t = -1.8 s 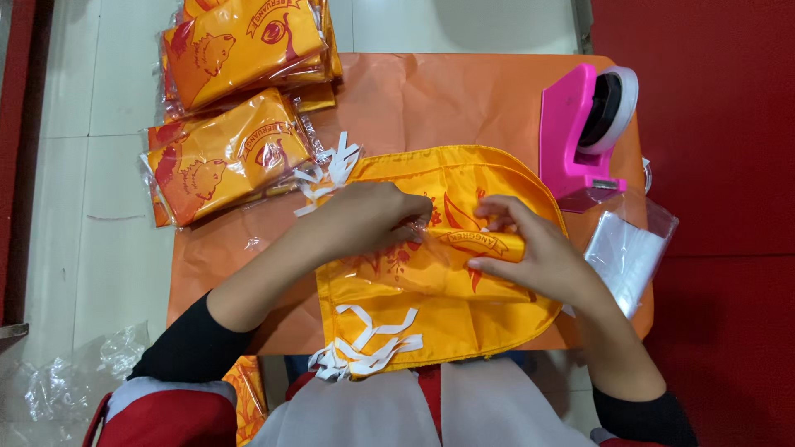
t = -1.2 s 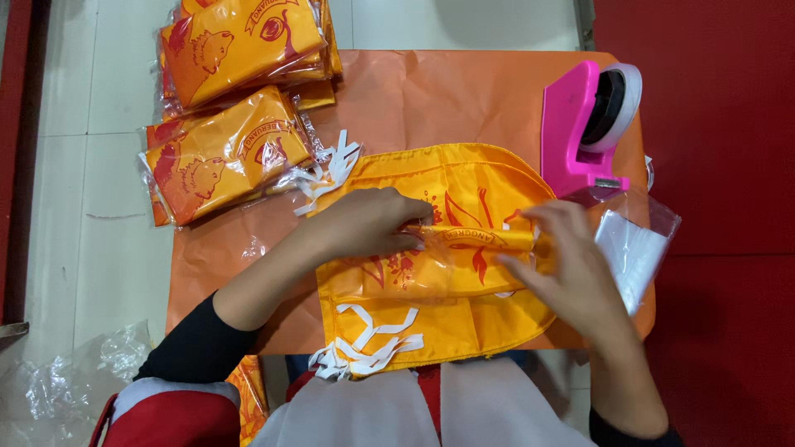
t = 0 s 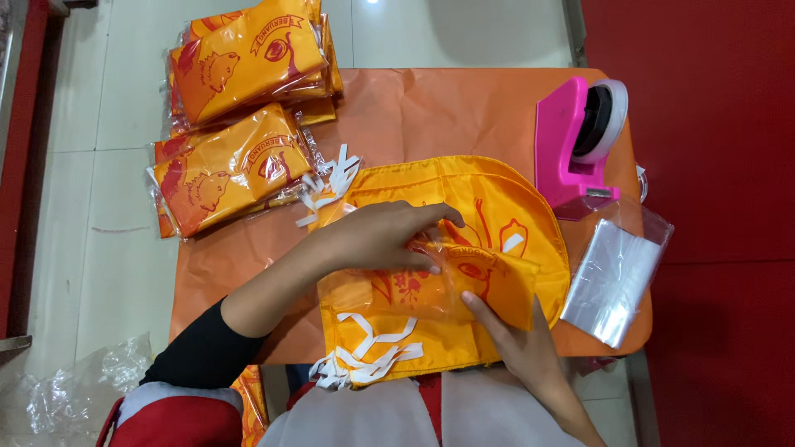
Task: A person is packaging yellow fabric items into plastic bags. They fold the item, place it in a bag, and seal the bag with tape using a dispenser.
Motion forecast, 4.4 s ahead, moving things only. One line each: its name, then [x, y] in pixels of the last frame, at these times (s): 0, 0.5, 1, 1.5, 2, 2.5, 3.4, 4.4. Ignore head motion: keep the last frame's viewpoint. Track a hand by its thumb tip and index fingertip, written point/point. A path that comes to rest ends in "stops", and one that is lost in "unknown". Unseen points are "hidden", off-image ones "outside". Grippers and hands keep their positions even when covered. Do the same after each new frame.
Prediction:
folded yellow printed fabric with white ties: [487, 283] [457, 307] [446, 309] [428, 272] [451, 264] [443, 264] [411, 270] [387, 250]
clear plastic bag: [388, 281] [396, 270] [398, 270] [396, 254] [392, 253] [392, 250] [415, 261] [416, 272]
left hand: [435, 269]/[457, 229] [454, 326]/[511, 256] [466, 321]/[503, 257] [421, 283]/[448, 268] [431, 279]/[451, 256] [432, 274]/[452, 255] [471, 323]/[503, 300] [422, 249]/[433, 224]
right hand: [463, 296]/[474, 275] [443, 329]/[441, 307] [428, 318]/[424, 286] [468, 285]/[461, 256] [468, 280]/[470, 256] [479, 308]/[494, 248] [462, 273]/[456, 270] [416, 341]/[396, 303]

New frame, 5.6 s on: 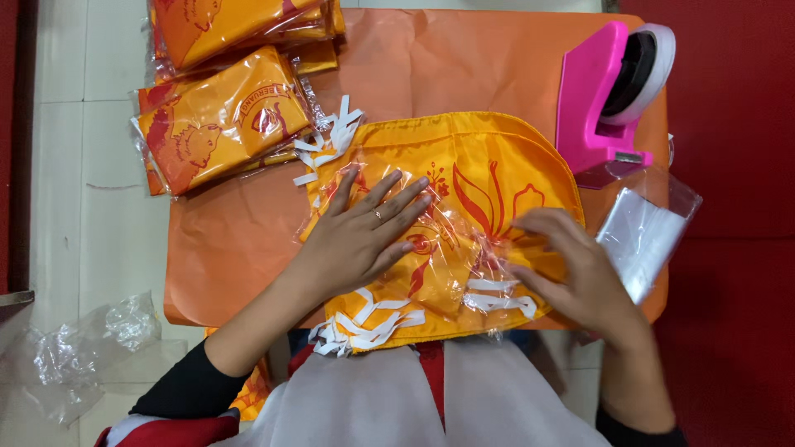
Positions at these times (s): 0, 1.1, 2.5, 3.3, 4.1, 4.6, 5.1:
folded yellow printed fabric with white ties: [404, 248] [400, 233] [412, 233] [417, 232] [420, 237] stops
clear plastic bag: [416, 251] [415, 236] [424, 236] [424, 233] [426, 238] [426, 239] [436, 244]
left hand: [412, 245]/[429, 198] [458, 279]/[458, 268] [456, 284]/[453, 282] [457, 286]/[457, 282] [465, 303]/[467, 295] [449, 271]/[456, 237] [444, 278]/[459, 226]
right hand: [508, 274]/[511, 228] [512, 273]/[503, 266] [486, 284]/[477, 282] [503, 296]/[497, 270] [487, 295]/[482, 257] [496, 306]/[505, 284] [565, 237]/[573, 234]

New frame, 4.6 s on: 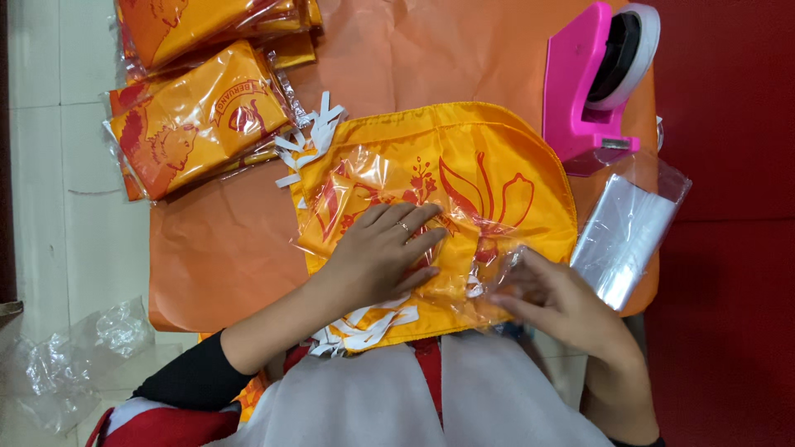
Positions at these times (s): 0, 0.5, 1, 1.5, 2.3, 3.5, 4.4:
folded yellow printed fabric with white ties: [405, 236] [406, 238] [408, 236] [409, 239] [403, 242] [398, 201] [404, 209]
clear plastic bag: [412, 236] [424, 241] [423, 239] [424, 242] [413, 242] [417, 197] [425, 208]
left hand: [437, 267]/[443, 232] [433, 274]/[445, 221] [458, 259]/[478, 219] [452, 253]/[475, 216] [374, 192]/[389, 165] [339, 236]/[335, 233] [310, 229]/[313, 210]
right hand: [486, 301]/[495, 278] [553, 228]/[561, 224] [512, 272]/[484, 258] [504, 291]/[477, 287] [490, 240]/[493, 233] [503, 242]/[489, 222] [541, 240]/[531, 231]

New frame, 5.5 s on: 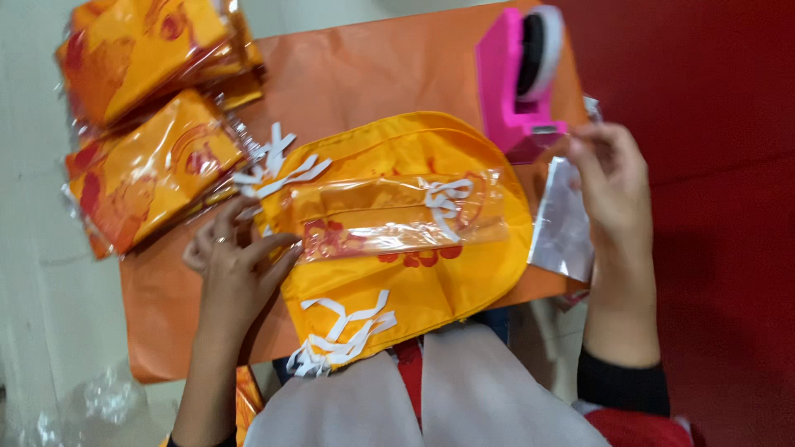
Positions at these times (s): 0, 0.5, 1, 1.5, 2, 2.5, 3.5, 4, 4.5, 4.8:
folded yellow printed fabric with white ties: [379, 220] [375, 220] [376, 221] [378, 217] [381, 213] [385, 215] [396, 220] [384, 224] stops
clear plastic bag: [397, 217] [397, 217] [397, 217] [395, 213] [398, 209] [401, 211] [419, 220] [407, 223] stops
left hand: [298, 249]/[294, 240] [303, 250]/[299, 244] [302, 250]/[300, 245] [294, 248]/[287, 242] [288, 246]/[280, 241] [285, 243]/[275, 238] [379, 200]/[385, 184] [533, 162]/[536, 135] [529, 156]/[529, 130] [526, 158]/[529, 132]
right hand: [572, 141]/[579, 134] [558, 100]/[548, 110] [544, 165]/[540, 165] [464, 203]/[458, 198] [311, 230]/[316, 238] [315, 226]/[329, 239] [623, 122]/[617, 123] [552, 111]/[546, 119] [555, 172]/[552, 176] [561, 164]/[561, 168]

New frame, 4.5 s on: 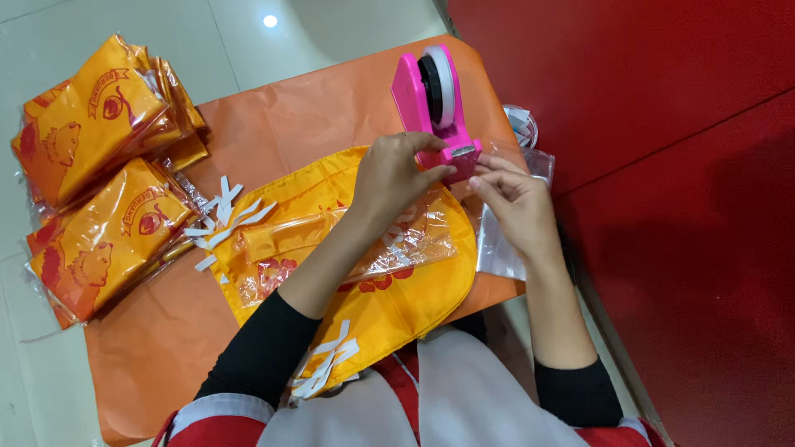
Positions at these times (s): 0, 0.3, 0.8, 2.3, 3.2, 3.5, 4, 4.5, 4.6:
folded yellow printed fabric with white ties: [325, 255] [325, 255] [325, 255] [311, 255] [312, 270] [309, 274] stops
clear plastic bag: [344, 251] [344, 251] [344, 251] [320, 251] [324, 265] stops
left hand: [445, 172]/[441, 149] [443, 174]/[440, 150] [344, 239]/[348, 230] [311, 287]/[314, 272] [352, 238]/[357, 214] [355, 245]/[370, 217] [368, 246]/[382, 216] [368, 245]/[382, 214] [360, 238]/[373, 209]
right hand: [471, 183]/[470, 187] [477, 174]/[478, 178] [448, 220]/[450, 224] [422, 229]/[432, 224] [398, 238]/[392, 220] [388, 250]/[379, 217] [384, 277]/[374, 233] [382, 275]/[367, 236] [398, 255]/[389, 233]

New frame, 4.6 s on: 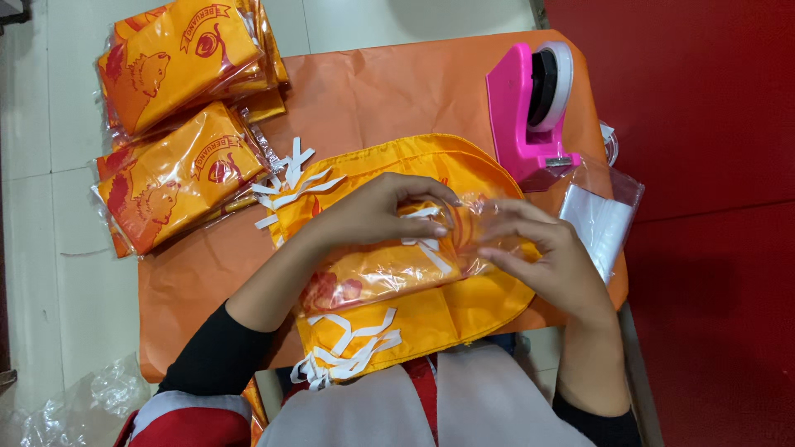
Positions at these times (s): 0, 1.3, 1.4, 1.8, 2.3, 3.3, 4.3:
folded yellow printed fabric with white ties: [379, 263] [395, 255] [395, 255] [394, 265] [391, 264] [381, 261] [383, 257]
clear plastic bag: [395, 258] [392, 256] [392, 256] [391, 268] [389, 267] [379, 265] [381, 257]
left hand: [443, 234]/[460, 205] [430, 185]/[432, 185] [424, 169]/[439, 176] [416, 214]/[448, 161] [415, 223]/[447, 162] [396, 238]/[396, 227] [413, 264]/[393, 232]
right hand: [476, 259]/[472, 235] [467, 240]/[468, 231] [471, 242]/[461, 236] [468, 251]/[458, 245] [436, 254]/[424, 215] [419, 255]/[411, 212] [467, 262]/[459, 233]

